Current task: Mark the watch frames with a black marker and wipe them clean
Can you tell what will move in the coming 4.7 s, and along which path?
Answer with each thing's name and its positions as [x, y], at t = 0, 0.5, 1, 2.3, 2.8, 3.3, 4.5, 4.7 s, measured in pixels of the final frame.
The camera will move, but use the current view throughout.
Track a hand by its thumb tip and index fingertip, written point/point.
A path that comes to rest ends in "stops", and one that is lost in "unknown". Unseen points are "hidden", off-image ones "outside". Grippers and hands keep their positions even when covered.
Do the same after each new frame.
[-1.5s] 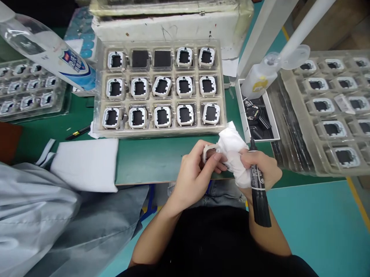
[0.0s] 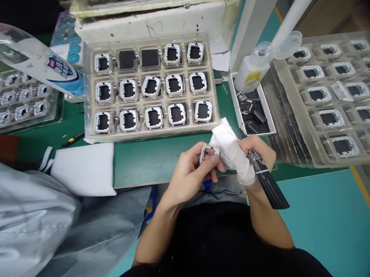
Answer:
black marker: [267, 179] [248, 178] [258, 173] hidden [259, 184] [253, 189] [251, 178] [251, 177]
white wiping cloth: [229, 148] [224, 146] [229, 145] hidden [222, 144] [218, 142] stops
silver watch frame: [208, 155] [208, 153] [211, 153] [195, 146] [194, 147] [197, 146] [203, 147] [203, 147]
left hand: [222, 153]/[216, 160] [217, 155]/[214, 163] [222, 152]/[218, 161] [203, 143]/[201, 148] [206, 143]/[204, 147] [210, 142]/[208, 145] [212, 145]/[213, 145] [212, 145]/[213, 145]
right hand: [224, 146]/[243, 163] [213, 150]/[234, 163] [221, 141]/[238, 160] unknown

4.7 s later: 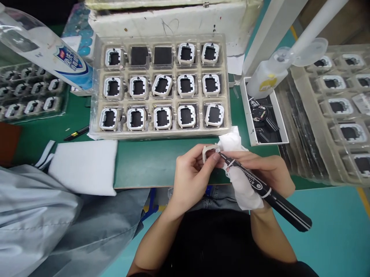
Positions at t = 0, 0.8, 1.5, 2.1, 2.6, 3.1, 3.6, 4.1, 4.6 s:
black marker: [267, 193] [262, 191] [262, 191] [244, 204] [261, 195] [259, 189] [269, 186] [261, 191] [257, 190]
left hand: [222, 152]/[222, 152] [218, 155]/[223, 159] [217, 156]/[221, 160] [213, 158]/[215, 164] [214, 158]/[215, 165] [216, 156]/[218, 163] [224, 153]/[219, 157] [221, 158]/[223, 165] [221, 158]/[221, 164]
right hand: [233, 173]/[239, 168] [223, 170]/[234, 170] [224, 168]/[234, 168] [218, 165]/[221, 171] [221, 165]/[228, 170] [222, 166]/[233, 168] [240, 158]/[251, 154] [227, 159]/[228, 162] [224, 159]/[225, 159]

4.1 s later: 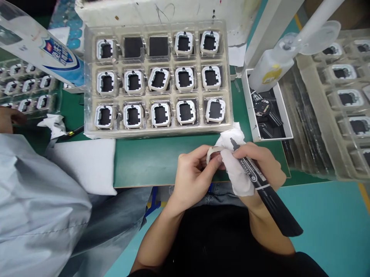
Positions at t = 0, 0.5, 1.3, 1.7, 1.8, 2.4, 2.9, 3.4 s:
black marker: [266, 190] [262, 188] [277, 194] [266, 188] [266, 187] [262, 182] [260, 193] [262, 200]
white wiping cloth: [232, 145] [232, 145] [235, 151] [233, 149] [233, 148] [235, 148] [238, 147] [241, 147]
right hand: [229, 157]/[231, 159] [226, 156]/[228, 157] [234, 155]/[243, 161] [235, 160]/[234, 157] [236, 160]/[234, 155] [229, 156]/[228, 151] [225, 162]/[231, 158] [225, 168]/[228, 163]

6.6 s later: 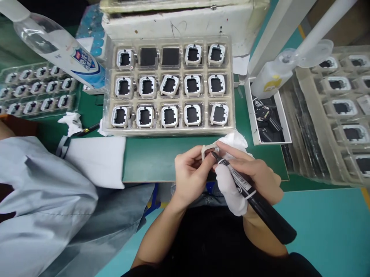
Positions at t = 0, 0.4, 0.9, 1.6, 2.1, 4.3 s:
black marker: hidden [255, 195] [257, 192] [258, 191] [255, 189] [262, 185]
left hand: [220, 150]/[219, 157] [222, 150]/[219, 160] [221, 150]/[222, 160] [220, 151]/[221, 162] [218, 151]/[217, 165] [221, 149]/[219, 155]

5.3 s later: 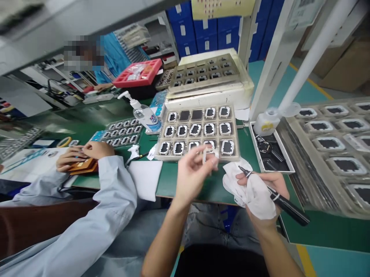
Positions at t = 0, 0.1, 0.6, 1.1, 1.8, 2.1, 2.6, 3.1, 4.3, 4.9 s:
black marker: [275, 197] [274, 196] [274, 197] [271, 200] [271, 198] [269, 198] [270, 200] [259, 203] [247, 203] [248, 203]
white wiping cloth: [238, 182] [240, 181] [239, 183] [242, 184] [240, 182] [238, 183] [239, 182] [233, 172] [234, 169] [234, 169]
silver watch frame: [210, 158] [195, 127] hidden hidden [183, 117] stops
silver watch frame: [210, 112] [210, 112] [210, 112] [210, 112] [210, 112] [211, 113] [204, 106] [216, 176] stops
left hand: [220, 155]/[211, 147] [199, 127]/[187, 117] [188, 108]/[183, 109] [184, 111]/[183, 112] [211, 114]/[205, 113] [214, 117]/[209, 113] [208, 105]/[197, 105] [225, 175]/[220, 172] [221, 177]/[222, 174] [221, 178]/[222, 174]
right hand: [249, 176]/[254, 180] [247, 176]/[253, 180] [248, 180]/[252, 179] [248, 179]/[251, 180] [247, 178]/[250, 181] [245, 178]/[250, 181] [245, 179]/[251, 182] [234, 185]/[242, 186] [223, 183]/[226, 185] [223, 184]/[226, 185]

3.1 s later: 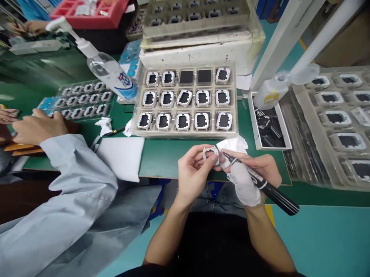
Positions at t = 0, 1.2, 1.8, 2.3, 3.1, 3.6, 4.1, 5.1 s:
black marker: [262, 184] [246, 183] [247, 183] [247, 181] [246, 183] [251, 184] [257, 172] [250, 186]
left hand: [222, 153]/[215, 149] [215, 155]/[217, 152] [215, 156]/[217, 152] [215, 156]/[217, 153] [214, 157]/[217, 154] [218, 156]/[216, 154] [219, 155]/[216, 154] [218, 159]/[220, 155]
right hand: [234, 164]/[242, 166] [218, 162]/[222, 164] [219, 163]/[223, 164] [220, 163]/[223, 162] [222, 163]/[219, 163] [222, 165]/[226, 166] [237, 156]/[235, 150] [223, 158]/[226, 171]

